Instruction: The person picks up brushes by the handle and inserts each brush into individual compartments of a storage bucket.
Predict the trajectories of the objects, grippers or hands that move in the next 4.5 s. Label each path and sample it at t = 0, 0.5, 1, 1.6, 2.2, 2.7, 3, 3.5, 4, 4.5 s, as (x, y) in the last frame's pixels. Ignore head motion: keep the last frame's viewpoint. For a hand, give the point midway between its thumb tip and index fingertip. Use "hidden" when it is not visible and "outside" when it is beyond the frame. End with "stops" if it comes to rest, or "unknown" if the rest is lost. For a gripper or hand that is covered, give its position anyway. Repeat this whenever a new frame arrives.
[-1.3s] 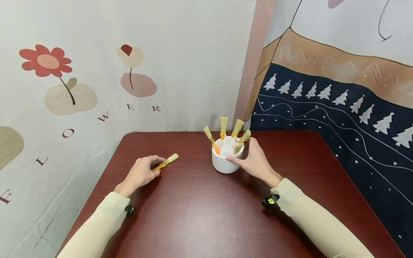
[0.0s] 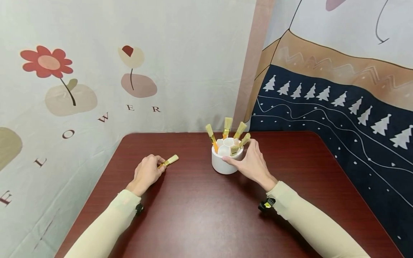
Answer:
small brush with orange handle: (168, 162) (167, 159) (169, 149) (176, 144) (191, 140) (200, 137) (204, 135) (209, 135) (213, 139) (214, 143)
left hand: (158, 165) (157, 161) (160, 152) (170, 147) (185, 141) (194, 136) (198, 135) (203, 134) (208, 139) (209, 144)

